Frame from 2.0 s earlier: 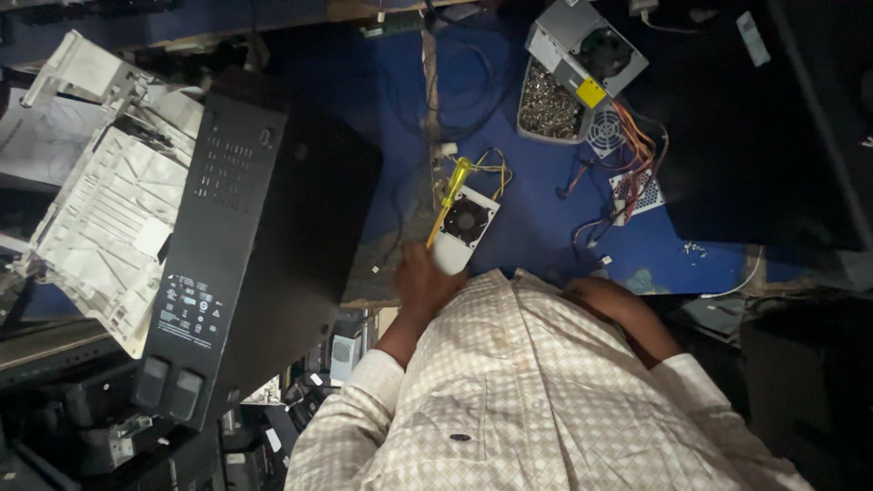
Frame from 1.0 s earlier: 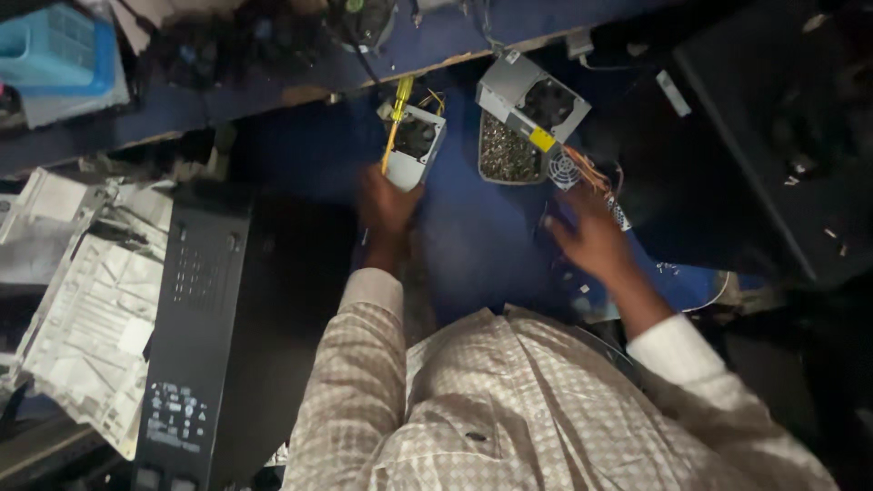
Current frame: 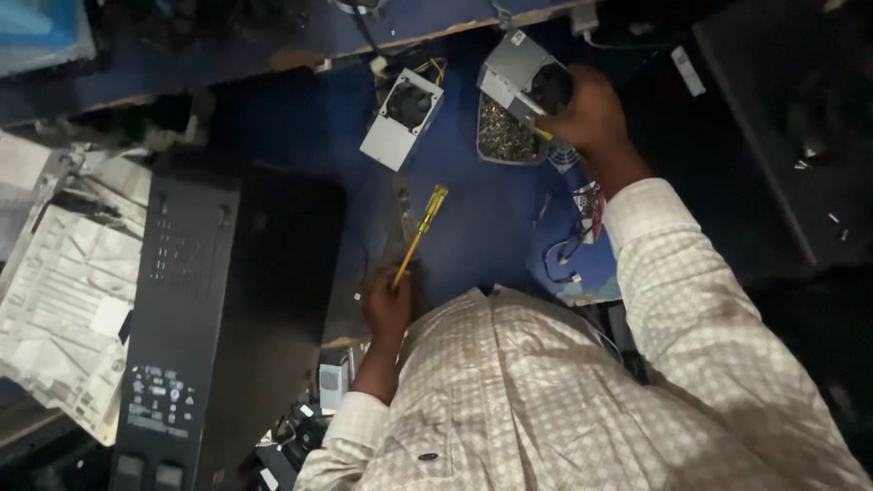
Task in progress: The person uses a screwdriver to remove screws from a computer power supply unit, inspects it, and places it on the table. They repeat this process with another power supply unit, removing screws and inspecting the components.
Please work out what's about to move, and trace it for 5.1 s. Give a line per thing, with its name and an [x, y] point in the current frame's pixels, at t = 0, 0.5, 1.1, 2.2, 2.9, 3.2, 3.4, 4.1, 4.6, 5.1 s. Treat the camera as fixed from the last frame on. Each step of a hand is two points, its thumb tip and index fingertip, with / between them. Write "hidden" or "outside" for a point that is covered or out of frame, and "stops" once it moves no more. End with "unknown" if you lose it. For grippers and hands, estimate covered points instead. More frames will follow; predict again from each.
yellow screwdriver: [415, 243] [412, 260] [408, 257] [378, 236] [406, 240] [397, 235] [385, 225] hidden hidden [357, 287]
grey power supply with yellow label: [528, 82] [524, 78] [531, 99] [451, 273] [466, 298] [481, 280] [486, 283] [401, 296] [355, 313] [409, 311]
left hand: [404, 273]/[399, 268] [404, 295]/[399, 288] [406, 288]/[404, 283] [429, 294]/[405, 253] [441, 298]/[423, 257] [409, 256]/[402, 236] [394, 254]/[395, 237] [384, 312]/[390, 245] [329, 296]/[405, 271] [403, 288]/[463, 299]
right hand: [533, 120]/[561, 72] [532, 131]/[563, 48] [558, 156]/[576, 65] [490, 317]/[456, 268] [479, 328]/[463, 293] [495, 305]/[480, 280] [494, 312]/[487, 274] [417, 389]/[445, 286] [430, 392]/[434, 321] [466, 249]/[419, 237]

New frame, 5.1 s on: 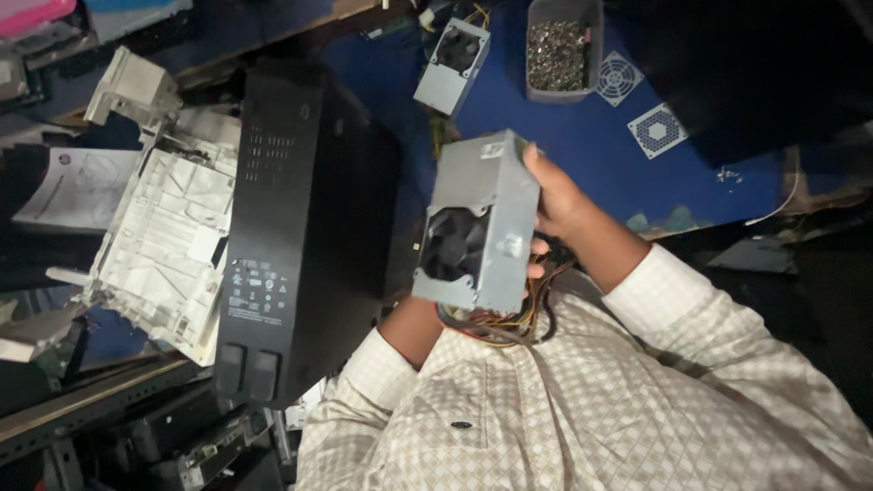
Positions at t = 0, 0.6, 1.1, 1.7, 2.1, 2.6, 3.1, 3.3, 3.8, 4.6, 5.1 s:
grey power supply with yellow label: [476, 222] [507, 184] [498, 165] [525, 194] [523, 198] [522, 198] [529, 199] [529, 201] [523, 199] [537, 199] [517, 194]
left hand: [468, 203]/[529, 212] [466, 238]/[460, 197] [428, 235]/[481, 209] [501, 294]/[454, 193] [493, 316]/[458, 204] [507, 312]/[455, 201] [519, 319]/[464, 201] [519, 320]/[463, 200] [517, 314]/[459, 200] [533, 310]/[480, 198] [531, 297]/[463, 198]
right hand: [532, 145]/[481, 152] [569, 103]/[523, 114] [539, 166]/[529, 126] [568, 185]/[514, 162] [591, 177]/[521, 158] [586, 184]/[523, 159] [598, 186]/[520, 153] [598, 189]/[513, 155] [592, 179]/[522, 157] [603, 182]/[522, 146] [518, 208]/[548, 132]

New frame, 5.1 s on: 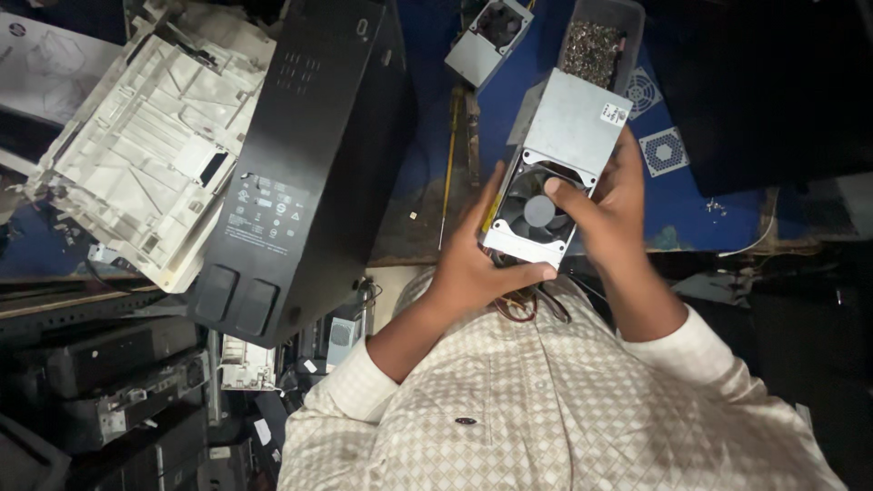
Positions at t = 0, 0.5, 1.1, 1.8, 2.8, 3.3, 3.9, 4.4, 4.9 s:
grey power supply with yellow label: [557, 170] [551, 173] [559, 204] [567, 211] [584, 224] [589, 205] [578, 202] [579, 216] [579, 217]
left hand: [552, 275]/[500, 163] [523, 254]/[503, 174] [513, 272]/[522, 182] [505, 270]/[519, 193] [521, 263]/[514, 193] [511, 262]/[515, 186] [522, 253]/[514, 188] [514, 249]/[504, 190] [511, 230]/[500, 183]
right hand: [553, 185]/[597, 116] [572, 173]/[623, 94] [583, 200]/[616, 98] [591, 184]/[611, 124] [609, 202]/[652, 140] [524, 282]/[542, 247] [522, 274]/[532, 245] [649, 179]/[691, 124] [648, 167]/[621, 177]

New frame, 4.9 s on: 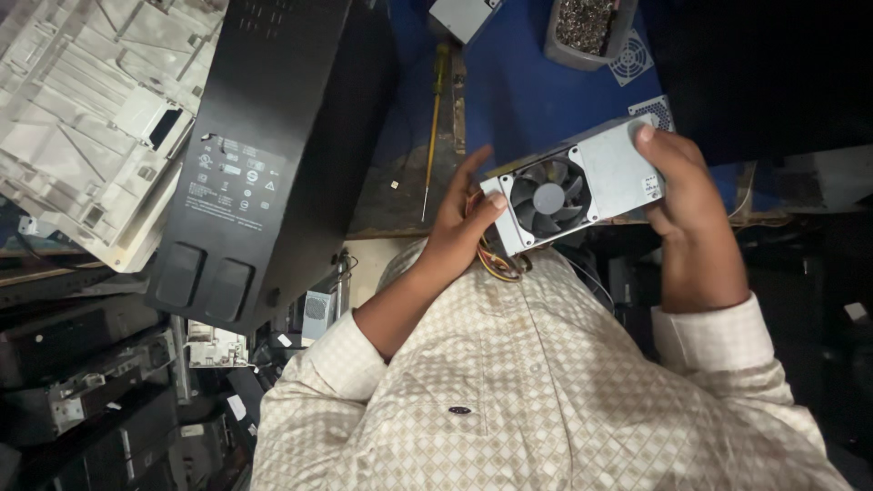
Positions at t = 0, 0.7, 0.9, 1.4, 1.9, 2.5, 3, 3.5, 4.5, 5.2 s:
grey power supply with yellow label: [573, 188] [576, 188] [609, 182] [610, 191] [592, 175] [530, 167] [529, 156] [536, 147] [536, 171] [534, 168]
left hand: [503, 201]/[490, 151] [522, 250]/[489, 141] [539, 266]/[513, 135] [535, 245]/[539, 162] [525, 229]/[526, 155] [499, 203]/[493, 155] [494, 194]/[489, 144] [504, 193]/[494, 141] [505, 201]/[510, 160] [478, 213]/[475, 185]
right hand: [647, 136]/[615, 147] [625, 156]/[609, 138] [662, 213]/[673, 123] [644, 235]/[672, 144] [625, 219]/[634, 135] [542, 193]/[547, 141] [542, 173]/[553, 135] [550, 160]/[565, 125] [553, 201]/[545, 153] [555, 199]/[561, 152]

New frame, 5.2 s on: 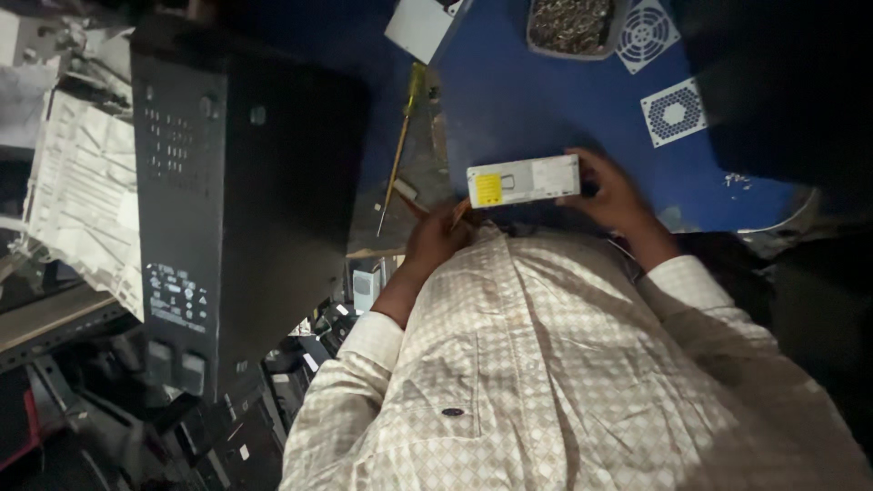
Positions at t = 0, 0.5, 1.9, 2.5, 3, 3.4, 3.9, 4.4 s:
yellow screwdriver: [401, 139] [401, 139] [401, 139] [401, 127] [417, 148] [484, 201] [557, 213] [676, 331]
left hand: [468, 229]/[466, 199] [476, 208]/[450, 163] [486, 197]/[476, 157] [406, 140]/[397, 122] [406, 153]/[409, 143] [472, 207]/[481, 197] [587, 270]/[605, 264] [674, 198]/[683, 186]
right hand: [558, 205]/[566, 151] [561, 194]/[567, 139] [521, 209]/[527, 146] [513, 203]/[525, 152] [511, 209]/[520, 148] [567, 178]/[570, 142] [586, 277]/[584, 260] [646, 343]/[640, 338]

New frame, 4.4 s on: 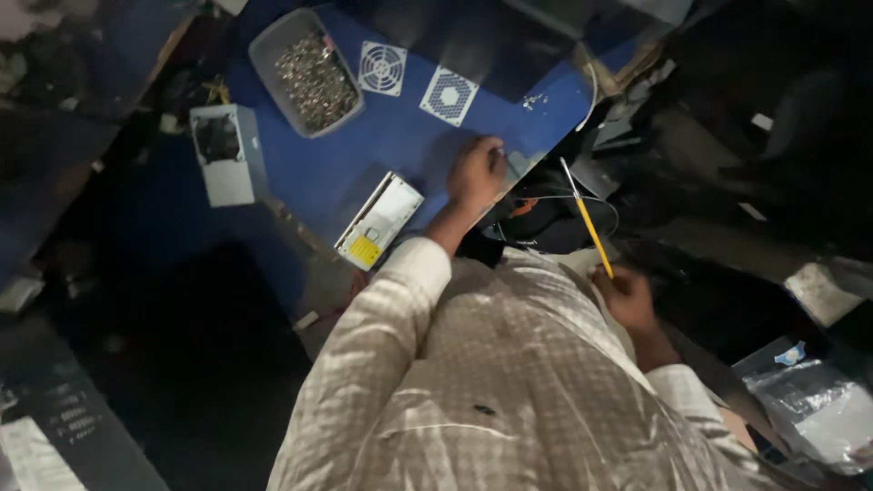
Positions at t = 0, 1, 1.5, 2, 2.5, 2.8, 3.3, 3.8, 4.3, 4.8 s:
yellow screwdriver: [595, 239] [610, 266] [540, 224] [500, 213] [495, 227] [498, 240] [519, 236] [527, 208] [538, 189] [525, 179]
grey power supply with yellow label: [379, 221] [379, 221] [379, 221] [379, 221] [379, 221] [379, 221] [380, 219] [393, 198] stops
left hand: [503, 149]/[501, 136] [567, 122]/[568, 117] [420, 177]/[429, 175] [372, 216]/[381, 208] [359, 247]/[366, 240] [372, 242]/[379, 233] [404, 224]/[387, 197] [416, 204]/[386, 176] [417, 207]/[393, 187] [417, 204]/[394, 185]
right hand: [590, 264]/[585, 263] [601, 294]/[595, 299] [561, 251]/[556, 230] [540, 235]/[521, 213] [551, 245]/[551, 225] [550, 255]/[542, 249] [559, 265]/[553, 264] [562, 242]/[556, 242] [576, 218]/[589, 200] [563, 199]/[578, 176]

